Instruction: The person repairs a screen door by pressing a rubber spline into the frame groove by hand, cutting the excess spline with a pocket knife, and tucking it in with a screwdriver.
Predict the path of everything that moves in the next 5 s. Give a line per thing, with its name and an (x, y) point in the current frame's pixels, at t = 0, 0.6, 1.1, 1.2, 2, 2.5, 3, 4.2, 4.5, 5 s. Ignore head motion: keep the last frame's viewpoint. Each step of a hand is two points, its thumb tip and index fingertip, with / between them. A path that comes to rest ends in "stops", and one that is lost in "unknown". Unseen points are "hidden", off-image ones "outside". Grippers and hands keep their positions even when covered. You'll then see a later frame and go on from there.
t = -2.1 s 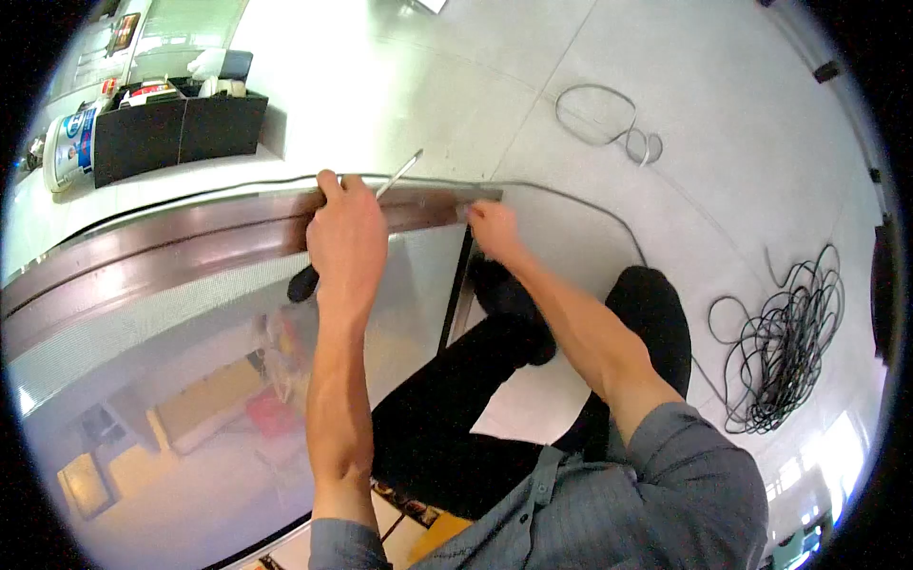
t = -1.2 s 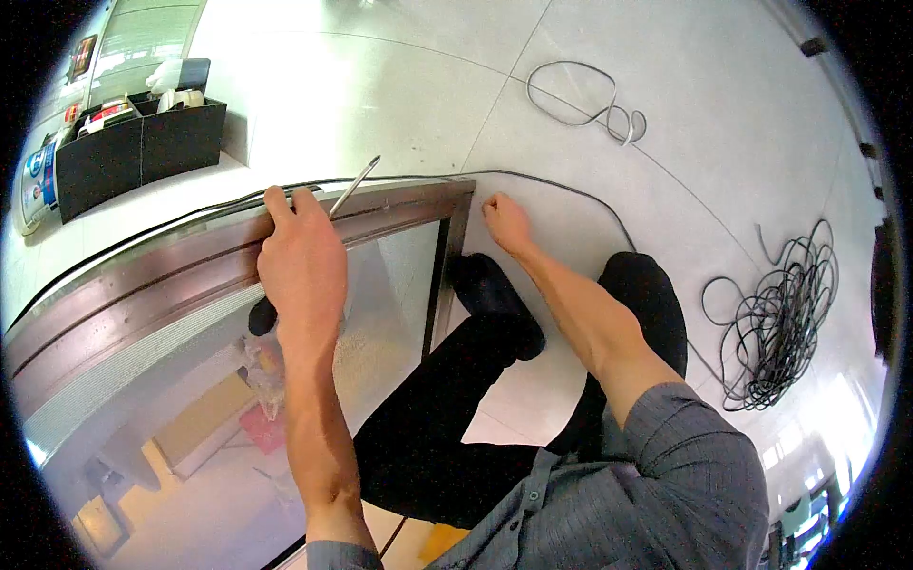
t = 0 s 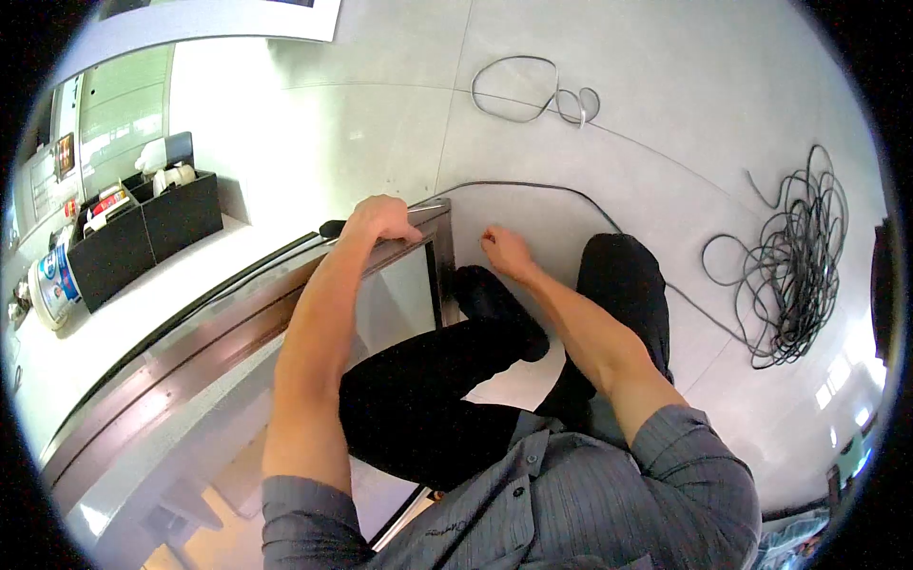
black-handled screwdriver: (382, 218) (376, 230) (377, 231) (379, 231) (382, 234) (382, 237) (376, 238) (386, 226) (393, 221) (429, 243)
metal-framed screen door: (242, 420) (228, 433) (219, 442) (219, 442) (216, 438) (216, 444) (225, 444) (240, 457) (246, 447) (228, 464)
short piece of rubber spline: hidden hidden hidden hidden (459, 219) (455, 215) (650, 178) (705, 184) stops
left hand: (413, 238)/(390, 232) (398, 262)/(381, 242) (402, 254)/(380, 243) (403, 257)/(382, 245) (399, 271)/(379, 253) (406, 271)/(382, 252) (407, 269)/(379, 249) (413, 232)/(395, 238) (424, 227)/(404, 234) (498, 246)/(488, 235)
right hand: (482, 240)/(485, 238) (456, 239)/(456, 239) (436, 235)/(437, 232) (436, 236)/(437, 233) (450, 233)/(451, 239) (459, 220)/(459, 215) (667, 183)/(667, 181) (679, 257)/(679, 252) (677, 254)/(678, 252) (630, 200)/(635, 201)

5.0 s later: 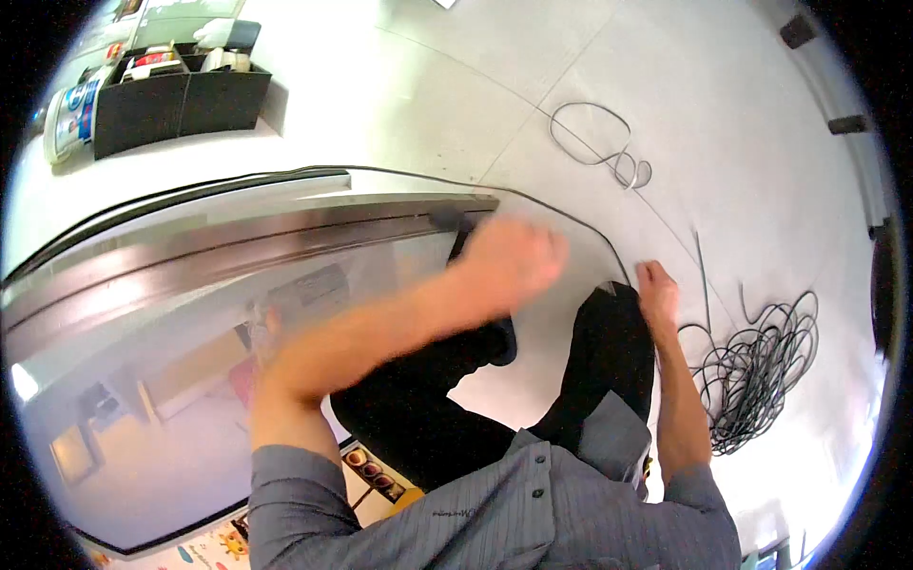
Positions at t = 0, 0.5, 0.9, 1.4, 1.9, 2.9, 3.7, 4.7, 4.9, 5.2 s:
black-handled screwdriver: (488, 232) (459, 388) (446, 403) (496, 435) (376, 471) (527, 409) (551, 296) (322, 562) stops
metal-framed screen door: (214, 363) (212, 390) (216, 389) (157, 373) (157, 373) (157, 373) (157, 373) (157, 373) (157, 373) hidden
long black rubber spline: (571, 217) (555, 250) (555, 250) (557, 224) (563, 219) (573, 210) stops
left hand: (543, 259)/(538, 248) (488, 376)/(477, 371) (477, 395)/(468, 388) (511, 409)/(504, 396) (431, 388)/(474, 383) (549, 332)/(556, 337) (563, 256)/(553, 267) unknown
right hand: (641, 266)/(644, 269) (419, 216)/(444, 223) (449, 216)/(463, 217) (624, 263)/(634, 250) (541, 330)/(540, 306) (677, 337)/(680, 333) (645, 286)/(646, 278) unknown

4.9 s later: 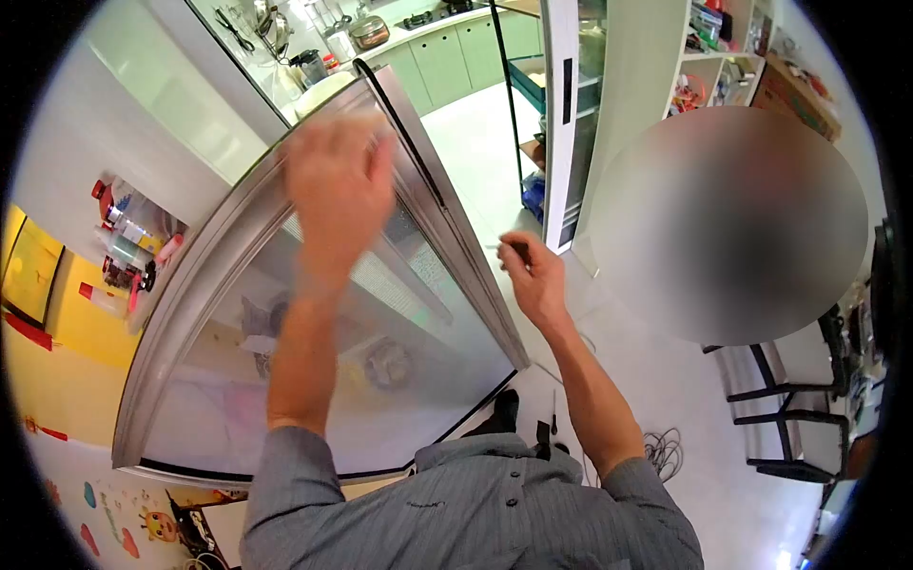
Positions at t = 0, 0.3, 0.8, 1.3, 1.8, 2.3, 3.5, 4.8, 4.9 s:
metal-framed screen door: (335, 316) (322, 330) (324, 324) (325, 326) (323, 318) (316, 316) (323, 314) (313, 317) (310, 319)
small pocket knife: (506, 249) (476, 213) (455, 203) (450, 202) (451, 201) (443, 187) (452, 195) (447, 198) (441, 198)
left hand: (386, 138)/(381, 117) (359, 82)/(341, 74) (376, 61)/(379, 49) (384, 85)/(372, 56) (378, 63)/(373, 51) (377, 77)/(369, 59) (377, 69)/(370, 62) (355, 56)/(357, 51) (359, 55)/(362, 47)
right hand: (503, 248)/(505, 243) (467, 214)/(468, 203) (460, 206)/(457, 192) (459, 210)/(452, 200) (460, 208)/(458, 203) (450, 192)/(454, 193) (459, 196)/(462, 197) (461, 204)/(459, 201) (458, 206)/(454, 203)

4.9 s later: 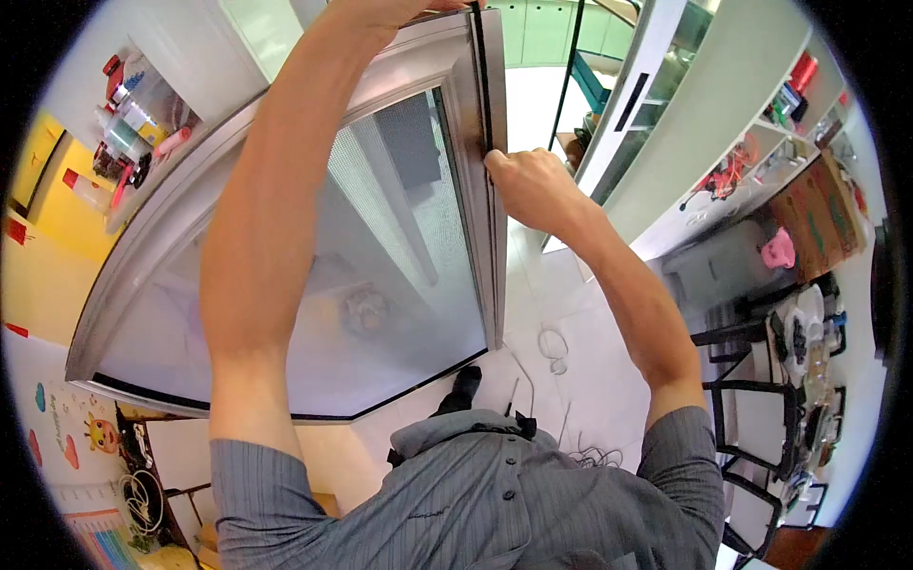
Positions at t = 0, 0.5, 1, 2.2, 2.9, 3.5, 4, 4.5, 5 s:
metal-framed screen door: (325, 264) (326, 257) (338, 249) (344, 240) (344, 251) (339, 247) (339, 251) (335, 249) (334, 244)
small pocket knife: (489, 165) (506, 183) (501, 187) (499, 187) (498, 196) (498, 187) (497, 215) (503, 183) (499, 187)
left hand: outside outside outside outside outside outside (480, 6)/outside stops
right hand: (508, 180)/(505, 176) (514, 187)/(515, 184) (511, 201)/(507, 186) (506, 199)/(504, 188) (504, 208)/(503, 201) (502, 197)/(503, 193) (501, 224)/(505, 231) (507, 191)/(505, 184) (506, 192)/(506, 187)

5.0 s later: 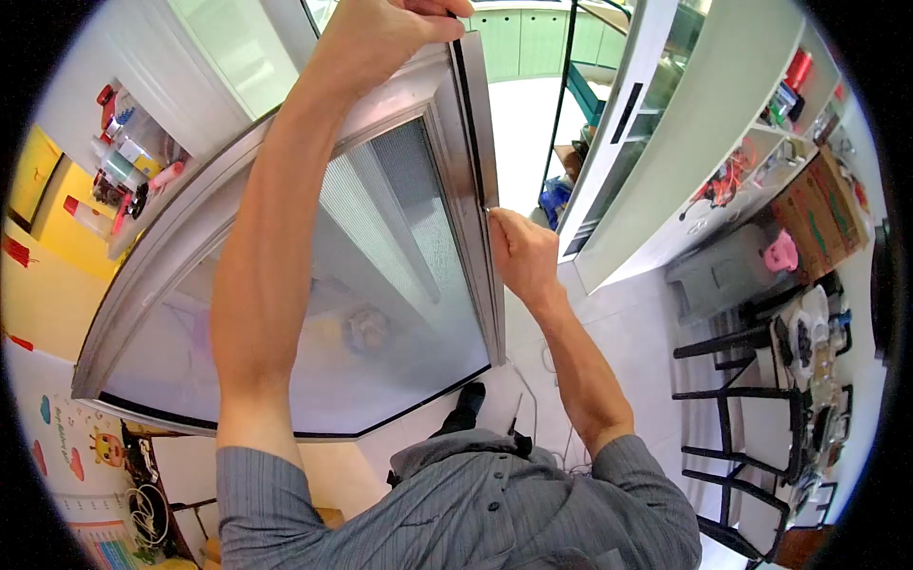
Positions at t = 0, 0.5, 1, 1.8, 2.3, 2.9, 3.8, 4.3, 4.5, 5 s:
metal-framed screen door: (322, 279) (314, 292) (310, 319) (309, 310) (309, 317) (312, 293) (313, 304) (309, 312) stops
small pocket knife: (489, 212) (484, 202) (492, 226) (482, 200) (484, 218) (498, 237) (481, 214) (487, 233) (487, 236) (489, 244)
right hand: (496, 217)/(496, 212) (491, 209)/(500, 216) (501, 244)/(507, 248) (493, 218)/(497, 218) (496, 235)/(498, 238) (500, 245)/(504, 250) (491, 231)/(494, 238) (494, 247)/(497, 247) unknown

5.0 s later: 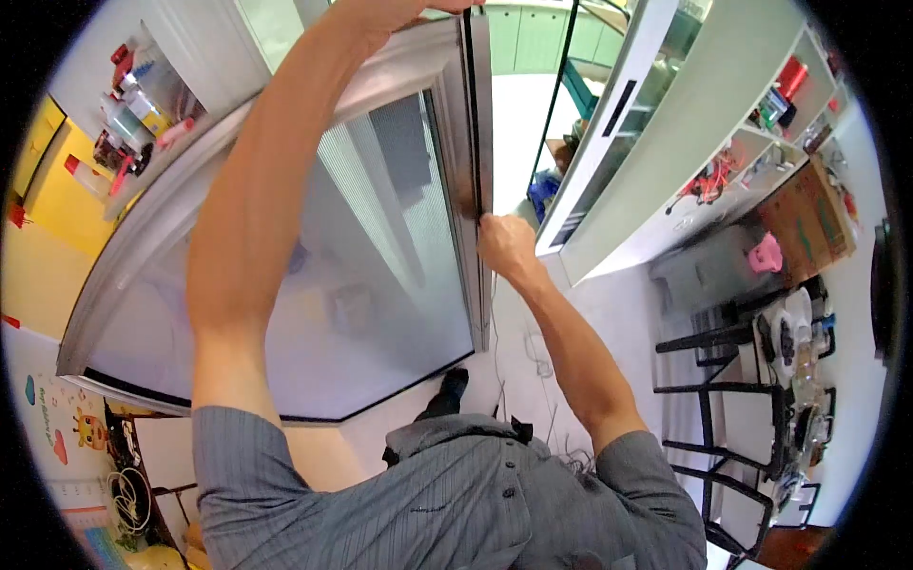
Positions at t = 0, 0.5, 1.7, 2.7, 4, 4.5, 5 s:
metal-framed screen door: (311, 262) (310, 256) (339, 228) (393, 235) (346, 208) (337, 217) (376, 239)
small pocket knife: (482, 221) (481, 230) hidden (485, 262) (497, 181) (496, 161) hidden
thick black rubber seal strip: (474, 103) (472, 95) (477, 107) (468, 138) (482, 101) (472, 91) (487, 128)
left hand: outside outside (463, 7)/outside outside (480, 40)/(472, 11) (472, 59)/(466, 11) (479, 19)/outside
right hand: (487, 232)/(492, 237) (485, 240)/(489, 244) (480, 301)/(482, 305) (485, 265)/(484, 264) (471, 181)/(489, 191) (470, 159)/(485, 172) (497, 278)/(492, 275)

